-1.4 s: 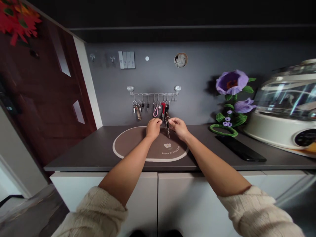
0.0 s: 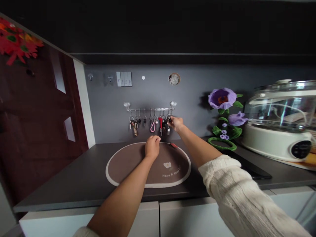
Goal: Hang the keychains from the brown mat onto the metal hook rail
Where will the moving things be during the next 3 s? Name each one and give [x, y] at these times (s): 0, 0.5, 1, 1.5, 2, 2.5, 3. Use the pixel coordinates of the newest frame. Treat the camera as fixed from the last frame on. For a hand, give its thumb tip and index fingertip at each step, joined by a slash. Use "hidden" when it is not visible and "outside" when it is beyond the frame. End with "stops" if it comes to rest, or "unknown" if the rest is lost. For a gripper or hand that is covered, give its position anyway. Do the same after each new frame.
right hand: [170, 117]/[171, 117] [169, 119]/[170, 120] [170, 126]/[170, 126] [171, 141]/[170, 142] [170, 143]/[169, 140] [171, 144]/[168, 144] [169, 145]/[169, 146]

